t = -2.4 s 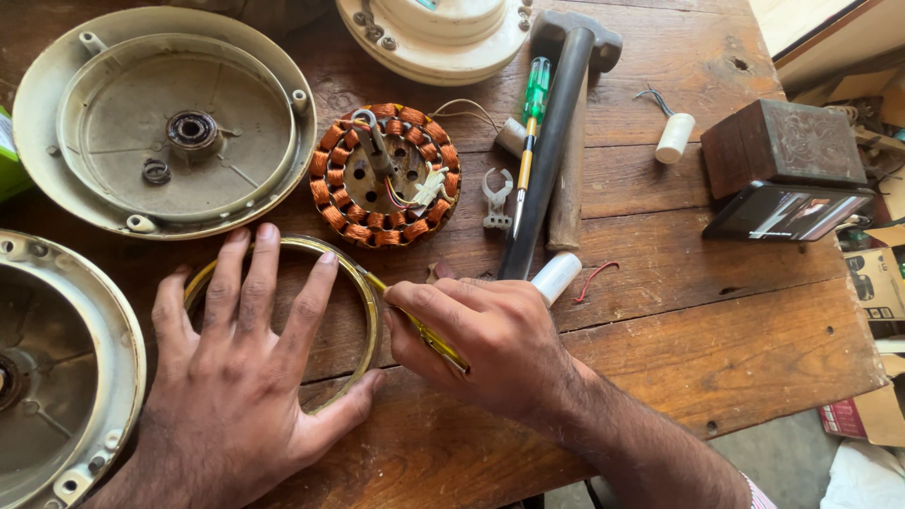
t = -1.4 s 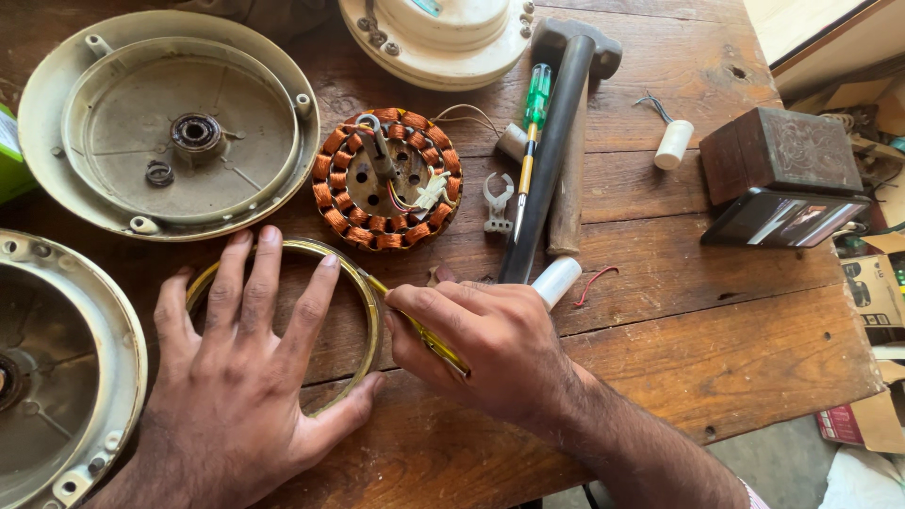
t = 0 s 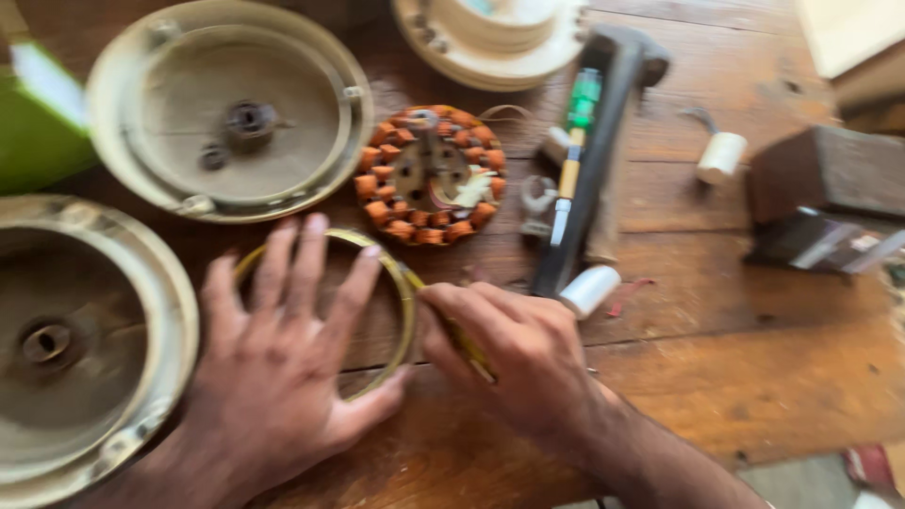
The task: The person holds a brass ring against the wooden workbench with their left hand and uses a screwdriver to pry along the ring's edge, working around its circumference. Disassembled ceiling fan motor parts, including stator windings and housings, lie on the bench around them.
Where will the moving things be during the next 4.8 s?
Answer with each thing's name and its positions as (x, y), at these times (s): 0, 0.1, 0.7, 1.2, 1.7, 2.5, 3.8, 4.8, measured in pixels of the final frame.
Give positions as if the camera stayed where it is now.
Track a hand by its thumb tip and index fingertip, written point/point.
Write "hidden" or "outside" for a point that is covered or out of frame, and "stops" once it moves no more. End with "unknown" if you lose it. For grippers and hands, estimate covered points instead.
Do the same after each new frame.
yellow-handled screwdriver: (455, 331) (462, 339) (480, 321) (475, 321) (483, 310) (455, 320) (478, 351) (519, 349)
left hand: (401, 377)/(369, 247) (407, 378)/(371, 248) (425, 373)/(386, 244) (423, 372)/(386, 242) (429, 370)/(386, 233) (403, 379)/(358, 233) (410, 374)/(366, 236) (440, 372)/(395, 234)
right hand: (434, 333)/(434, 303) (439, 333)/(439, 299) (458, 324)/(460, 291) (452, 326)/(452, 294) (459, 319)/(458, 281) (431, 327)/(433, 290) (453, 348)/(454, 316) (488, 344)/(484, 313)

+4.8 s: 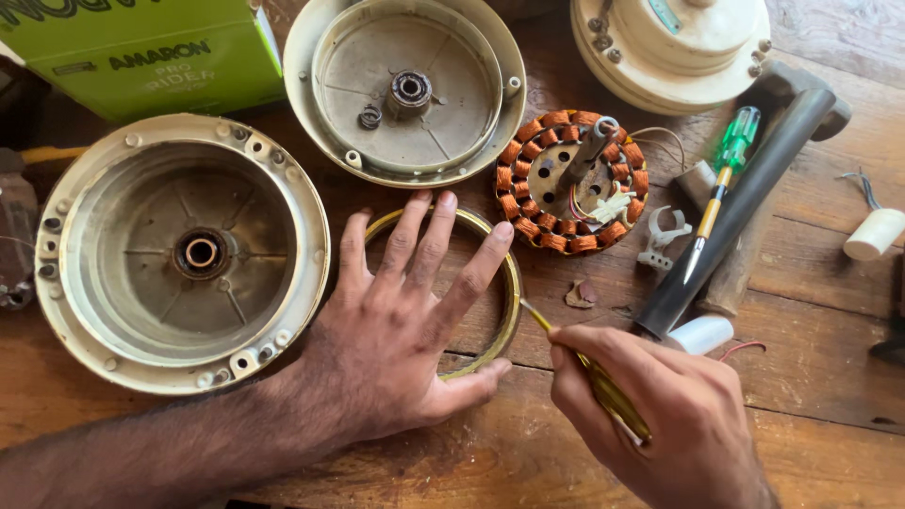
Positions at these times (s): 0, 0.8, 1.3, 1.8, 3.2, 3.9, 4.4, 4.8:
yellow-handled screwdriver: (593, 375) (591, 380) (576, 373) (580, 348) (513, 349) stops
left hand: (502, 374)/(501, 229) (507, 375)/(504, 230) (508, 375)/(504, 229) (506, 370)/(505, 228) (451, 368)/(466, 230) stops
right hand: (560, 360)/(565, 328) (563, 364)/(569, 335) (551, 361)/(559, 329) (553, 349)/(560, 313) (490, 329)/(503, 302) stops

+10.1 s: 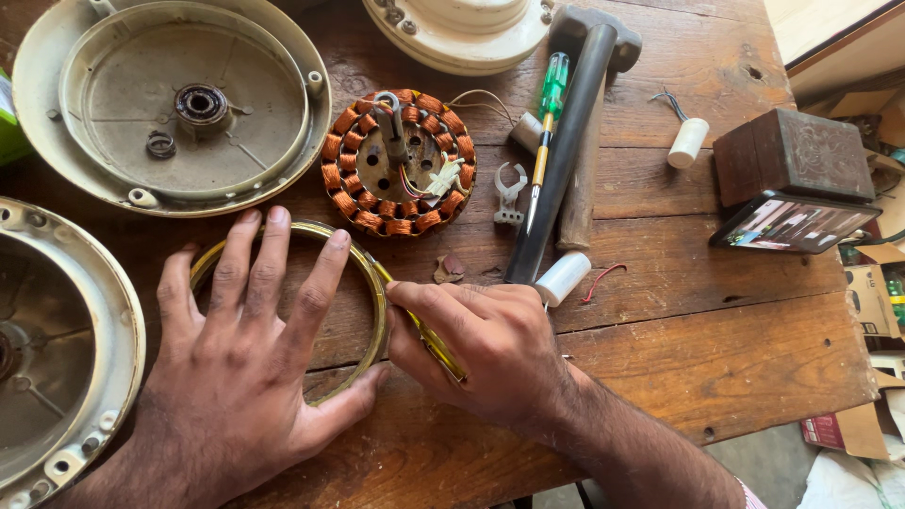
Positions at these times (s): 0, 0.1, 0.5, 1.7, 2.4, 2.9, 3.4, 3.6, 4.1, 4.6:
yellow-handled screwdriver: (421, 329) (422, 330) (421, 329) (421, 329) (461, 328) (468, 325) (455, 327) (454, 322) (465, 310) (462, 298)
right hand: (396, 328)/(396, 294) (396, 327)/(396, 293) (396, 327)/(396, 294) (397, 330)/(396, 296) (436, 326)/(430, 296) (435, 321)/(427, 287) (427, 322)/(421, 286) (432, 324)/(426, 290) (443, 317)/(432, 281) (442, 313)/(433, 275)

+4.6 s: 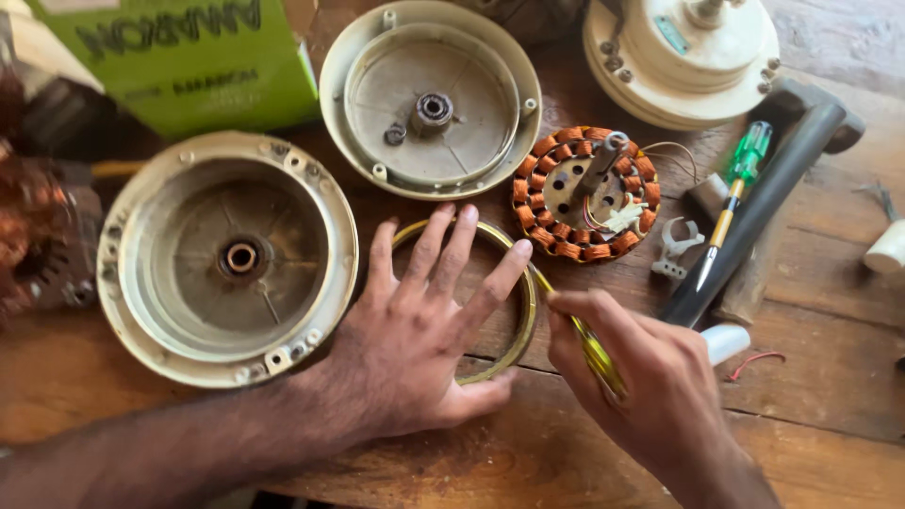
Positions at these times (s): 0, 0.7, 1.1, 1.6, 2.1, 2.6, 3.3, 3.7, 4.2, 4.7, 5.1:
yellow-handled screwdriver: (583, 332) (556, 330) (537, 352) (542, 350) (599, 342) (580, 358) (577, 358) (575, 355) (597, 364) (645, 375) (651, 388)
left hand: (510, 381)/(520, 245) (481, 384)/(497, 241) (460, 389)/(495, 244) (472, 373)/(496, 238) (507, 379)/(504, 237) (507, 380)/(511, 243) (502, 380)/(513, 243) (507, 379)/(514, 243) (516, 383)/(520, 248) (517, 387)/(518, 250) (520, 393)/(521, 257)
right hand: (558, 341)/(561, 302) (523, 339)/(534, 306) (511, 338)/(525, 318) (518, 334)/(533, 319) (571, 328)/(578, 308) (553, 345)/(560, 314) (549, 346)/(557, 311) (551, 346)/(558, 315) (573, 347)/(580, 326) (624, 350)/(624, 332) (632, 371)/(633, 345)

